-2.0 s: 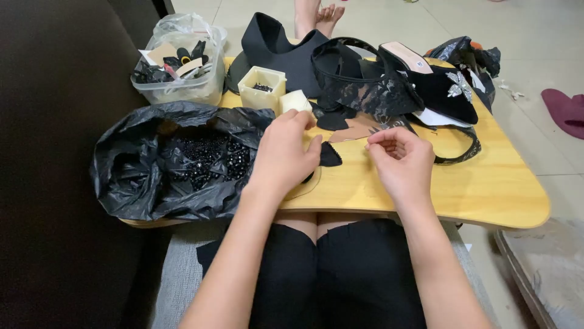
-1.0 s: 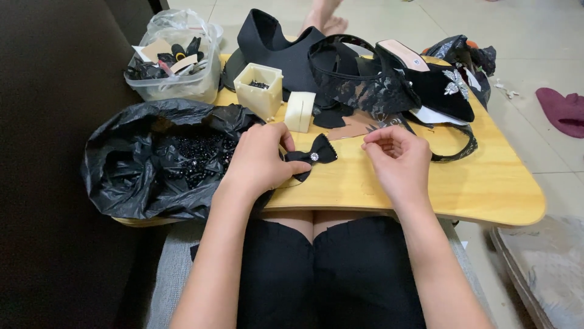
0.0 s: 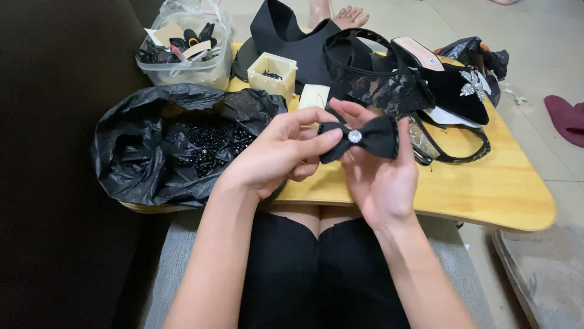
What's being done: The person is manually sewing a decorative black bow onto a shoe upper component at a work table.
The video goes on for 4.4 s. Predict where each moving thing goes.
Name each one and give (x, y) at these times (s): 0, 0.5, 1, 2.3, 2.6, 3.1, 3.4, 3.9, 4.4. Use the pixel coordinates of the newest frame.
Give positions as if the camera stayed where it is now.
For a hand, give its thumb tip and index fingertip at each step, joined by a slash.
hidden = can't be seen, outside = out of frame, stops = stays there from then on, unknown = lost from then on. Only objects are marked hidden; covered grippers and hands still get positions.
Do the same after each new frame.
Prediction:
black bow with rhinestone: (355, 137) (342, 142) (315, 111) (300, 125) (303, 128) (297, 120) stops
small white block: (314, 98) (314, 98) (325, 134) (344, 149) (345, 150) (334, 120) (324, 113) stops
left hand: (335, 135)/(342, 129) (324, 141)/(330, 137) (296, 113)/(309, 106) (281, 110)/(293, 111) (282, 113)/(295, 112) (281, 111)/(293, 109) stops
right hand: (408, 116)/(347, 101) (401, 111)/(365, 101) (397, 115)/(385, 109) (358, 174)/(357, 170) (365, 171)/(361, 171) (352, 142)/(348, 144) (339, 136)/(336, 136) (335, 131)/(329, 129) (341, 129)/(330, 121)

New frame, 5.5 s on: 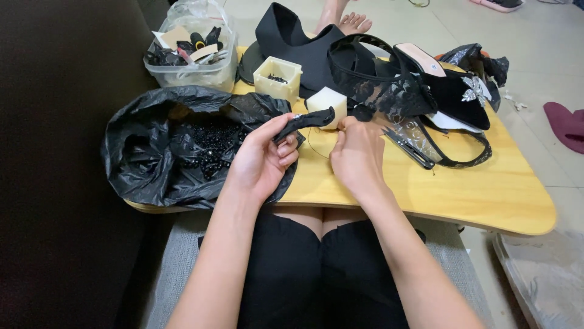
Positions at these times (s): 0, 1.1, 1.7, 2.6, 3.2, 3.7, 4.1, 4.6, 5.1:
black bow with rhinestone: (302, 121) (298, 120) (296, 119) (244, 119) (159, 88) (161, 70) (319, 116) (347, 136) (352, 136)
sewing needle with black thread: hidden hidden hidden (426, 97) (466, 116) (473, 114) hidden hidden hidden
left hand: (286, 116)/(296, 111) (284, 117)/(292, 113) (282, 115)/(291, 112) (230, 109)/(236, 106) (138, 94)/(145, 87) (149, 91)/(148, 74) (304, 117)/(302, 107) (313, 119)/(318, 125) (300, 104)/(318, 117)
right hand: (344, 133)/(334, 128) (344, 135)/(335, 128) (343, 131)/(349, 108) (428, 103)/(422, 110) (469, 127)/(467, 131) (472, 128)/(469, 130) (363, 112)/(355, 111) (372, 129)/(372, 131) (377, 129)/(375, 129)

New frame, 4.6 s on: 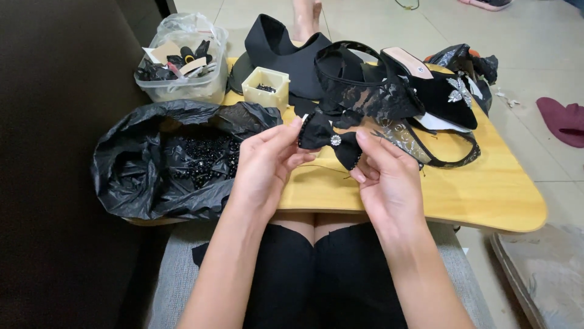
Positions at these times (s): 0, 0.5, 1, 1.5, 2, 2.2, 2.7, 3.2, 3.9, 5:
black bow with rhinestone: (334, 140) (338, 140) (328, 139) (324, 136) (321, 136) (323, 139) (335, 138) (313, 133) (299, 135) (291, 139)
left hand: (299, 125)/(306, 131) (285, 111)/(304, 123) (297, 119)/(298, 124) (289, 121)/(294, 126) (291, 121)/(297, 127) (291, 121)/(299, 130) (315, 155)/(306, 102) (317, 139)/(308, 113) (306, 129)/(303, 122) (295, 131)/(291, 124)
right hand: (357, 133)/(358, 134) (361, 132)/(360, 132) (398, 117)/(361, 134) (381, 123)/(363, 130) (379, 124)/(365, 142) (369, 122)/(360, 144) (352, 140)/(357, 156) (350, 139)/(337, 151) (356, 140)/(352, 139) (336, 134)/(333, 130)

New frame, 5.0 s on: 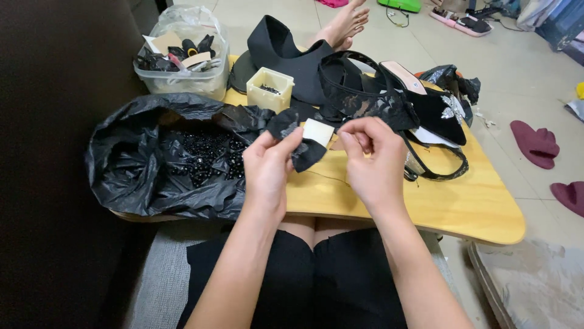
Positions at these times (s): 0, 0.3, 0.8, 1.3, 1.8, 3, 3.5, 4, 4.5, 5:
black bow with rhinestone: (297, 140) (278, 142) (283, 147) (288, 146) (285, 153) (321, 161) (321, 150) (323, 146) (335, 152) (329, 150)
sewing needle with black thread: (335, 134) (323, 129) (324, 132) (324, 132) hidden hidden hidden hidden hidden hidden
black thread snips: (409, 172) (409, 172) (393, 152) (383, 140) (322, 140) (368, 142) (396, 149) (396, 155) stops
left hand: (302, 132)/(297, 125) (285, 133)/(279, 128) (291, 131)/(290, 132) (296, 133)/(295, 135) (295, 130)/(296, 138) (338, 144)/(339, 148) (307, 128)/(330, 126) (304, 131)/(323, 137) (315, 142)/(313, 140) (311, 152)/(308, 142)
right hand: (341, 139)/(338, 134) (339, 120)/(329, 128) (375, 121)/(369, 112) (402, 141)/(395, 144) (339, 135)/(325, 146) (360, 138)/(354, 145) (378, 142)/(378, 129) (325, 167)/(324, 138) (358, 136)/(345, 152) (350, 150)/(346, 148)

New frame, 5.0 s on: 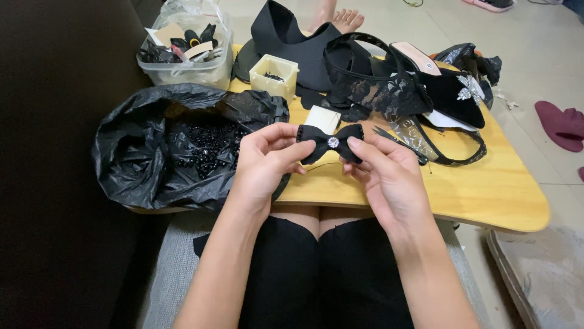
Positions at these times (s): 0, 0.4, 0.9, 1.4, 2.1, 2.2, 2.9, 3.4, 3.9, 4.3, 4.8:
black bow with rhinestone: (332, 143) (335, 145) (330, 146) (340, 132) (337, 132) (337, 132) (333, 138) stops
left hand: (313, 145)/(311, 135) (316, 149)/(312, 137) (343, 155)/(315, 117) (348, 154)/(315, 114) (337, 136)/(303, 128) (337, 135)/(303, 127) (336, 137)/(298, 129) (336, 137)/(298, 130) (339, 139)/(302, 129) stops
right hand: (354, 142)/(350, 140) (348, 149)/(346, 150) (344, 150)/(341, 151) (354, 135)/(350, 143) (349, 138)/(349, 141) (348, 138)/(347, 140) (341, 145)/(342, 142) (342, 148)/(342, 145) (347, 147)/(345, 145) stops

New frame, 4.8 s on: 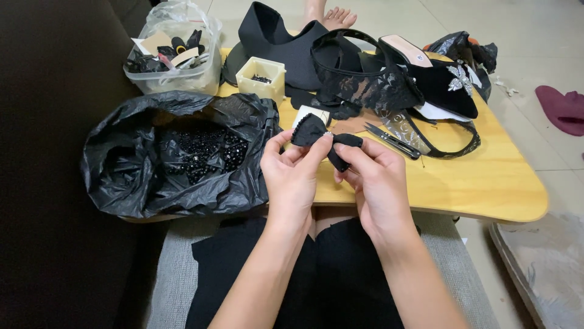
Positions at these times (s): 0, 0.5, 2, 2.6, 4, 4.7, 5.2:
black bow with rhinestone: (328, 138) (326, 138) (248, 123) (241, 139) stops
small white block: (313, 115) (313, 115) (313, 115) (313, 115) (313, 115) (313, 115) (322, 100)
sheer shoe upper with silver floral pattern: (420, 133) (420, 133) (377, 140) (350, 156) (333, 121) (386, 128) (399, 146)
black lace shoe upper: (367, 80) (367, 80) (342, 95) (338, 110) (350, 83) stops
left hand: (333, 139)/(294, 128) (328, 138)/(291, 129) (245, 130)/(204, 112) (356, 158)/(338, 149) (260, 143)/(269, 111) (315, 172)/(300, 120) (296, 123)/(306, 68)
right hand: (338, 147)/(336, 143) (337, 147)/(334, 147) (320, 155)/(328, 160) (377, 151)/(357, 126) (393, 121)/(392, 104) (410, 140)/(411, 114) (410, 148)/(408, 147)

